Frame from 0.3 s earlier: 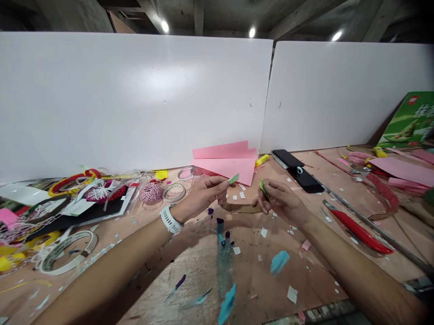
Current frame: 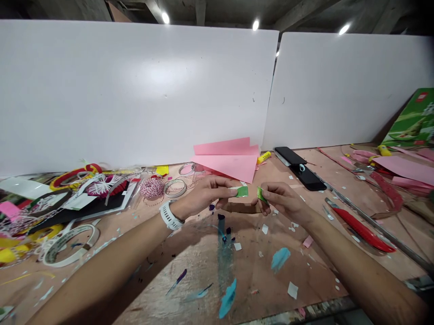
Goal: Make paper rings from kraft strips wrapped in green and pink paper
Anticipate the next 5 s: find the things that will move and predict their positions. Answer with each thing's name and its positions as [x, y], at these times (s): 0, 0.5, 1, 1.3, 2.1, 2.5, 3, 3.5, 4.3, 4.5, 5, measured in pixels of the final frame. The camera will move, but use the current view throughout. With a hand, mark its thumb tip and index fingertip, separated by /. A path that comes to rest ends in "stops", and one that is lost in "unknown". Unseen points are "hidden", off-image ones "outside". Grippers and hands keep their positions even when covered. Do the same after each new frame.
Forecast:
green printed kraft cardboard strip: [241, 207] [244, 206] [240, 208] [240, 209] [239, 207] [240, 207] [239, 195] [241, 173] [243, 172] [245, 173] [243, 179]
left hand: [239, 193]/[242, 196] [242, 205]/[238, 209] [241, 211]/[255, 205] [242, 212]/[255, 207] [243, 212]/[255, 209] [244, 213]/[250, 210] [245, 212]/[248, 210] [231, 174]/[232, 165] [233, 178]/[236, 178] [236, 181]/[238, 179] [244, 192]/[246, 188]
right hand: [262, 193]/[264, 205] [255, 207]/[263, 217] [253, 216]/[259, 223] [252, 214]/[259, 222] [251, 214]/[257, 220] [251, 212]/[258, 220] [253, 208]/[245, 201] [258, 195]/[249, 195] [255, 193]/[249, 189] [257, 191]/[252, 187] [253, 199]/[249, 197]

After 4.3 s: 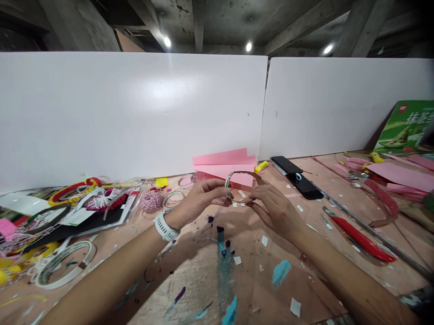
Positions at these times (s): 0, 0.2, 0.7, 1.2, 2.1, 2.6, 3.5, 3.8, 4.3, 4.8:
green printed kraft cardboard strip: [240, 183] [242, 184] [240, 190] [237, 200] [244, 191] [248, 206] [236, 216] [238, 215] [240, 217] [241, 211]
left hand: [230, 190]/[233, 189] [233, 192]/[235, 190] [241, 203]/[243, 199] [241, 198]/[242, 199] [241, 209]/[245, 205] [242, 204]/[247, 201] unknown
right hand: [252, 203]/[246, 200] [254, 202]/[249, 198] [250, 210]/[246, 208] [242, 222]/[246, 213] [258, 189]/[253, 185] [260, 195]/[253, 191] [251, 198]/[244, 200] [251, 199]/[246, 205] [248, 203]/[248, 210] [252, 196]/[242, 199]

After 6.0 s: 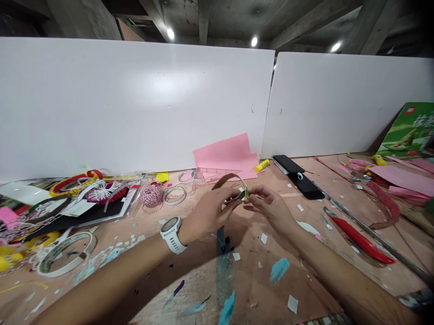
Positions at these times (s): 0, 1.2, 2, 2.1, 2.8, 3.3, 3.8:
green printed kraft cardboard strip: [236, 183] [238, 206] [239, 190] [240, 187] [240, 183] [234, 194] [237, 198]
left hand: [241, 202]/[247, 198] [241, 216]/[255, 215] [238, 209]/[246, 209] [237, 208]/[245, 208] [234, 206]/[240, 205] [233, 202]/[234, 197] [243, 208]/[246, 192]
right hand: [251, 196]/[248, 192] [243, 215]/[243, 215] [245, 210]/[239, 208] [245, 209]/[240, 207] [248, 210]/[239, 197] [254, 201]/[252, 182] [248, 207]/[242, 194]

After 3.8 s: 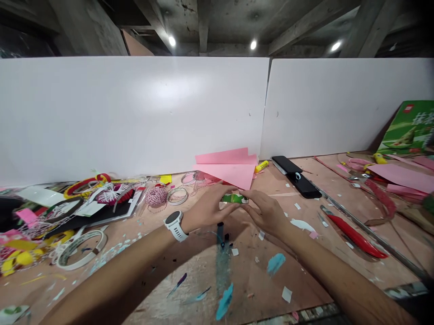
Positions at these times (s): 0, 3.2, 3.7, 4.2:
green printed kraft cardboard strip: [233, 197] hidden hidden [268, 214]
clear plastic triangle ruler: [212, 178] [212, 178] [212, 178] [220, 173]
right hand: [244, 205]/[238, 193] [237, 185]/[235, 170] [247, 159]/[245, 158] [246, 154]/[246, 151]

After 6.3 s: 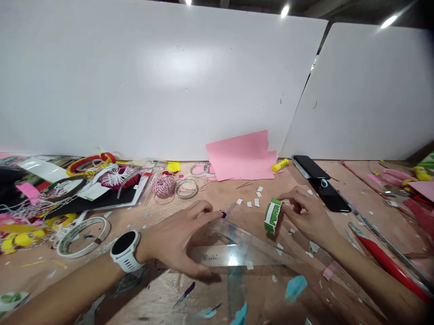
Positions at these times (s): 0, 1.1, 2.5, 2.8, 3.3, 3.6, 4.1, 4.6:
green printed kraft cardboard strip: [273, 218] [271, 210] [256, 215] [260, 224] [258, 228] [259, 228] [261, 225] [263, 224]
clear plastic triangle ruler: [234, 247] [245, 248] [261, 268] [265, 288] [268, 300] [267, 298] [261, 285] [261, 286]
left hand: [208, 278]/[226, 216] [241, 256]/[247, 212] [254, 238]/[255, 242] [259, 245]/[259, 248] [261, 245]/[262, 250] [260, 244]/[260, 243] [256, 235]/[256, 240] [255, 235]/[255, 241]
right hand: [283, 203]/[278, 201] [300, 235]/[276, 195] [281, 247]/[267, 200] [272, 241]/[265, 221] [269, 236]/[264, 220] [270, 235]/[264, 219] [273, 234]/[267, 218] [275, 234]/[269, 220]

